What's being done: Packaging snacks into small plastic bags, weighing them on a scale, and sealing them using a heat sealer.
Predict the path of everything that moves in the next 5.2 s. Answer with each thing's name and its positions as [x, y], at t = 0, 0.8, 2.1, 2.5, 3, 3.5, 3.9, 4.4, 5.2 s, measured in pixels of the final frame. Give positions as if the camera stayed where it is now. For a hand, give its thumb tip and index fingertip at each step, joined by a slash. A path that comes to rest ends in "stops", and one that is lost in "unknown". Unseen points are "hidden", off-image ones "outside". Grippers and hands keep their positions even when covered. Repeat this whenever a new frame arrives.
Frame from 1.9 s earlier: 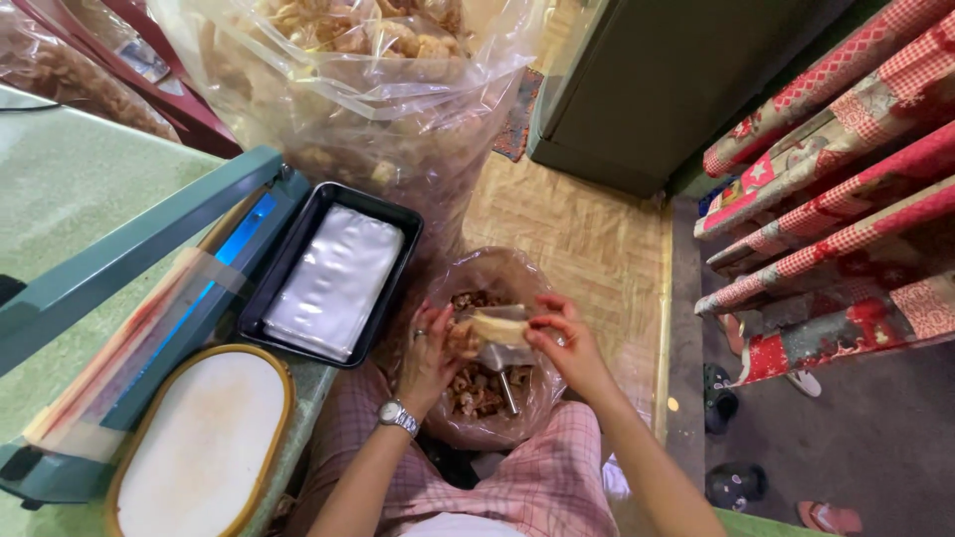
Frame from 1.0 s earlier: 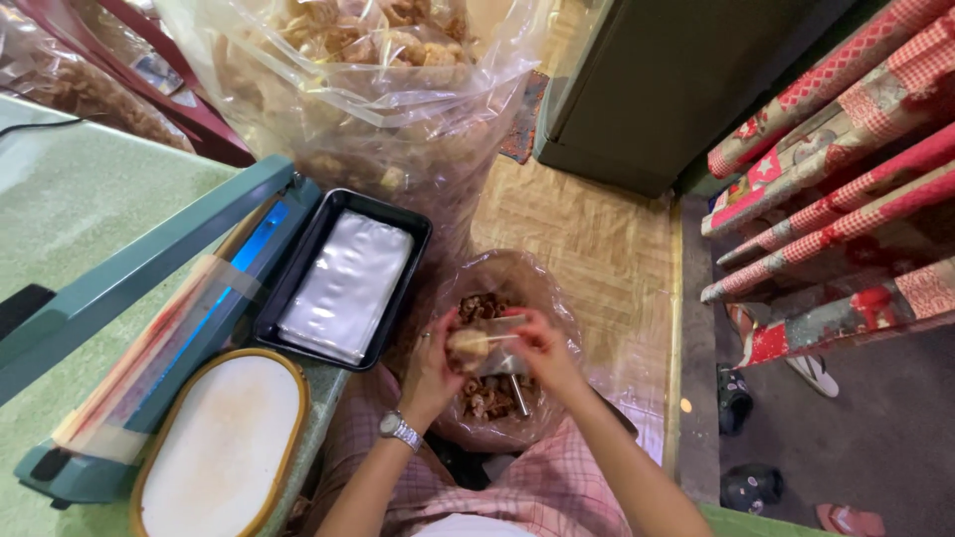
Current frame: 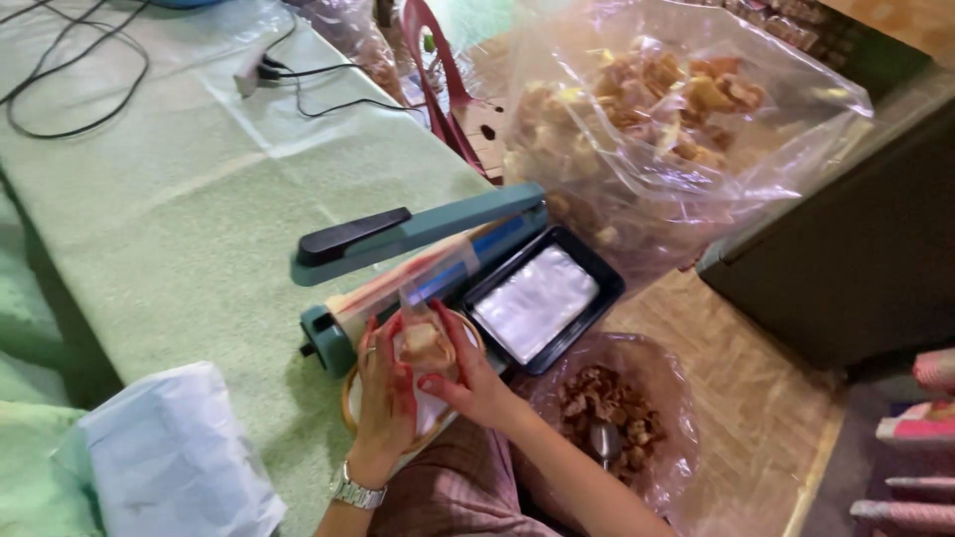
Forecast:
small clear plastic snack bag: [422, 337] [399, 322] [402, 335] [425, 374] [403, 341] [398, 326] [407, 338] [407, 339] [380, 325]
teal heat sealer with lever arm: [425, 261] [425, 261] [425, 261] [425, 261] [425, 261] [425, 261] [410, 254] [413, 260] [405, 263]
left hand: [412, 368]/[397, 319] [402, 354]/[375, 307] [400, 315]/[390, 317] [387, 327]/[360, 345] [352, 297]/[331, 302] [355, 294]/[368, 278] [342, 283]/[358, 284] [335, 285]/[343, 293] [335, 235]/[323, 232]
right hand: [422, 390]/[441, 304] [452, 345]/[424, 308] [417, 313]/[413, 308] [451, 300]/[460, 303] [397, 278]/[403, 278] [416, 284]/[406, 274] [287, 215]/[286, 179] [292, 248]/[297, 209] [368, 229]/[361, 231]

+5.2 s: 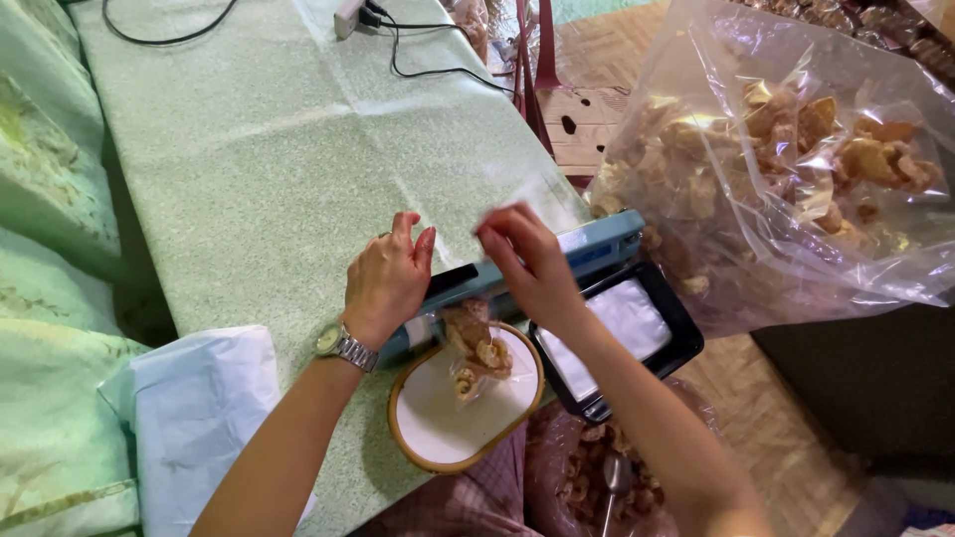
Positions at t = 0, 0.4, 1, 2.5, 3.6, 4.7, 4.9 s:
small clear plastic snack bag: [475, 348] [479, 341] [485, 341] outside hidden hidden hidden
small clear plastic snack bag: hidden hidden hidden hidden [621, 333] [560, 414] [550, 406]
metal scoop: [616, 477] [616, 477] [616, 477] [616, 477] hidden [619, 445] [634, 448]
teal heat sealer with lever arm: [503, 277] [511, 275] [510, 273] [450, 221] stops
left hand: [436, 232]/[419, 222] [444, 229]/[428, 243] [443, 228]/[430, 253] [658, 388]/[672, 337] [595, 330]/[592, 333] [569, 415]/[572, 407] [557, 411]/[562, 399]
right hand: [483, 241]/[473, 240] [490, 316]/[493, 317] [479, 315]/[490, 309] [837, 221]/outside [639, 344]/[646, 333] [609, 481]/[614, 474] [634, 487]/[635, 484]

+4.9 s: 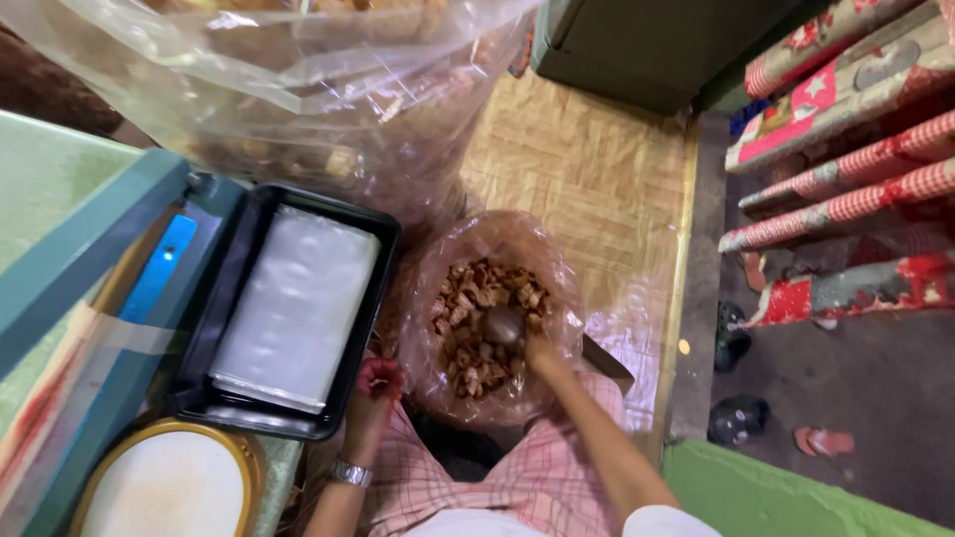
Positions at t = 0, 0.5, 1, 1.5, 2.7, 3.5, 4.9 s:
small clear plastic snack bag: [388, 385] [397, 389] [410, 389] [420, 392] [401, 387] [458, 357] [488, 347]
metal scoop: [506, 327] [506, 353] [508, 345] [501, 362] [484, 373] [515, 349] [534, 353]
left hand: [399, 382]/[393, 369] [409, 374]/[406, 371] [417, 376]/[417, 370] [420, 386]/[421, 380] [406, 377]/[404, 367] [445, 349]/[453, 337] [485, 335]/[490, 325]
right hand: [529, 354]/[530, 349] [536, 352]/[534, 356] [546, 348]/[544, 354] [527, 351]/[526, 354] [503, 379]/[508, 370] [536, 376]/[537, 357] [570, 375]/[563, 356]

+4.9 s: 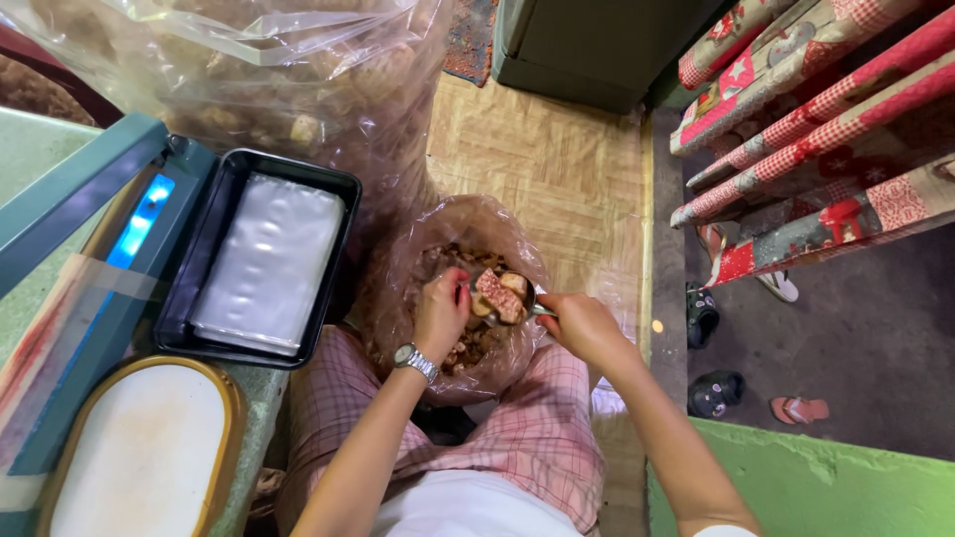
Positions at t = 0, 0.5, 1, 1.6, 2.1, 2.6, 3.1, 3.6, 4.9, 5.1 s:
small clear plastic snack bag: [467, 301] [480, 297] [447, 296] [445, 315] [451, 347] [422, 350] [297, 389] outside outside outside
metal scoop: [506, 297] [510, 291] [532, 274] [473, 359] stops
left hand: [464, 290]/[468, 282] [470, 290]/[471, 280] [440, 290]/[441, 284] [450, 296]/[450, 288] [428, 335]/[483, 329] [427, 405]/[441, 310] [370, 422]/[289, 318] [106, 526]/[38, 468] outside [7, 506]/outside
right hand: [544, 323]/[539, 308] [548, 298]/[548, 306] [567, 298]/[574, 288] [471, 343]/[489, 285] [448, 310]/[460, 306] [466, 419]/[454, 270] [392, 375]/[390, 294] [151, 475]/[121, 398] [100, 467]/[109, 464] [90, 420]/[103, 410]

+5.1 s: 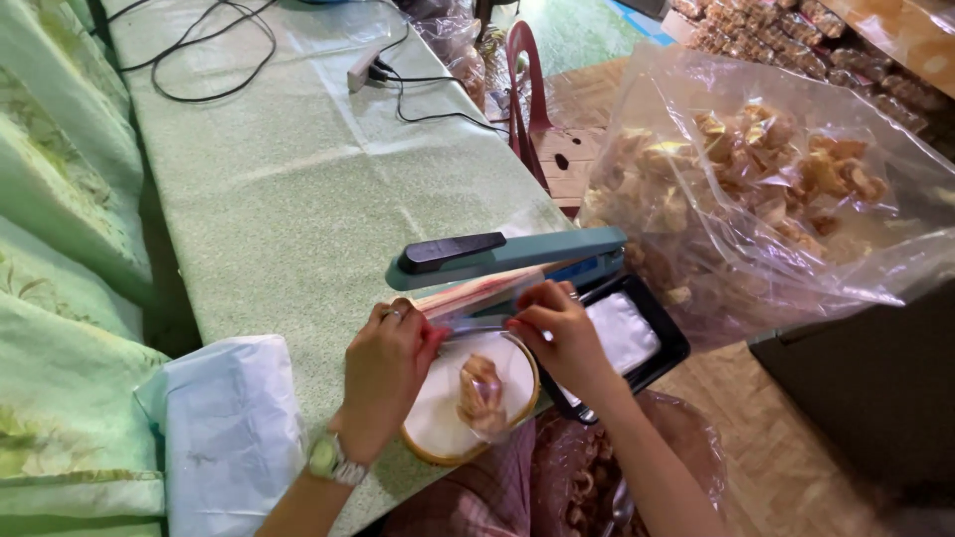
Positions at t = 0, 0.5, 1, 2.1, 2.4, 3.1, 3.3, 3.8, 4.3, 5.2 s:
small clear plastic snack bag: [480, 385] [468, 339] [458, 321] [461, 336] [473, 354] [457, 338] [457, 338] [457, 338] [461, 350] [460, 350]
left hand: [443, 329]/[422, 335] [431, 302]/[413, 294] [425, 305]/[431, 302] [433, 295]/[432, 302] [408, 283]/[411, 275] [408, 283]/[415, 290] [431, 264]/[430, 273] [434, 245]/[411, 266] [436, 240]/[411, 268] [453, 231]/[428, 244]
right hand: [509, 326]/[516, 326] [479, 296]/[482, 294] [502, 299]/[500, 293] [405, 239]/[400, 227] [403, 243]/[399, 230] [391, 238]/[397, 211] [396, 228]/[395, 193] [495, 313]/[495, 343] [455, 335]/[462, 328] [458, 343]/[464, 331]

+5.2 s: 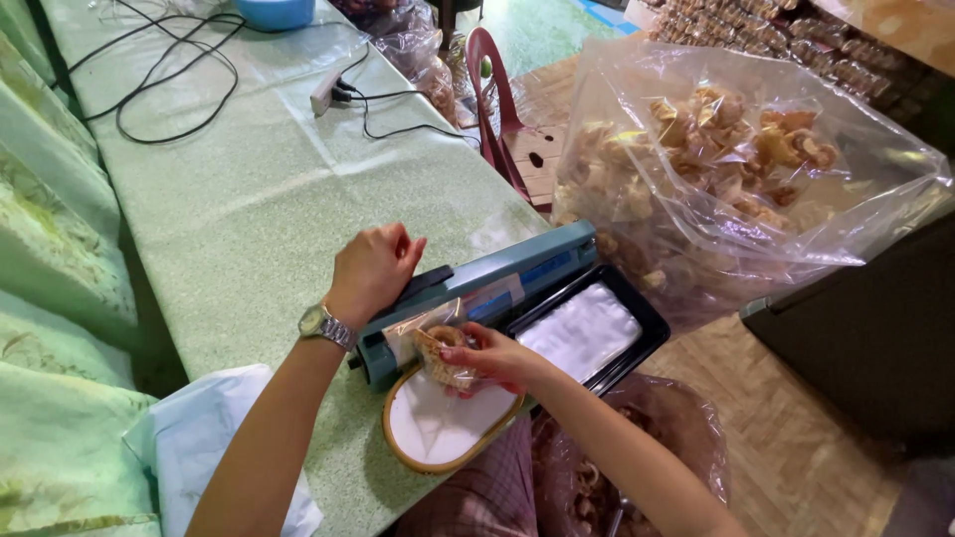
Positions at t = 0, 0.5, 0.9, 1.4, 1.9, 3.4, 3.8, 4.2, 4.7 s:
small clear plastic snack bag: [446, 358] [481, 352] [556, 372] [916, 162] hidden hidden hidden hidden hidden
small clear plastic bag: hidden hidden hidden hidden hidden [569, 338] [643, 356] [656, 400] [596, 437]
metal scoop: [622, 504] [622, 504] [622, 504] [622, 504] [622, 504] [622, 504] [622, 504] [622, 504] [619, 450]
left hand: [424, 241]/[401, 257] [368, 352]/[327, 302] [538, 381]/[544, 337] [579, 362]/[576, 316] [549, 371]/[559, 342] [553, 322]/[552, 326] [637, 358]/[629, 354] [641, 414]/[637, 402] [583, 426]/[588, 423]
right hand: [443, 351]/[450, 339] [480, 404]/[478, 335] [539, 405]/[570, 358] [814, 206]/[907, 181] [766, 187]/[800, 176] [580, 335]/[583, 326] [665, 342]/[665, 342] [725, 371]/[711, 357] [600, 490]/[601, 495]

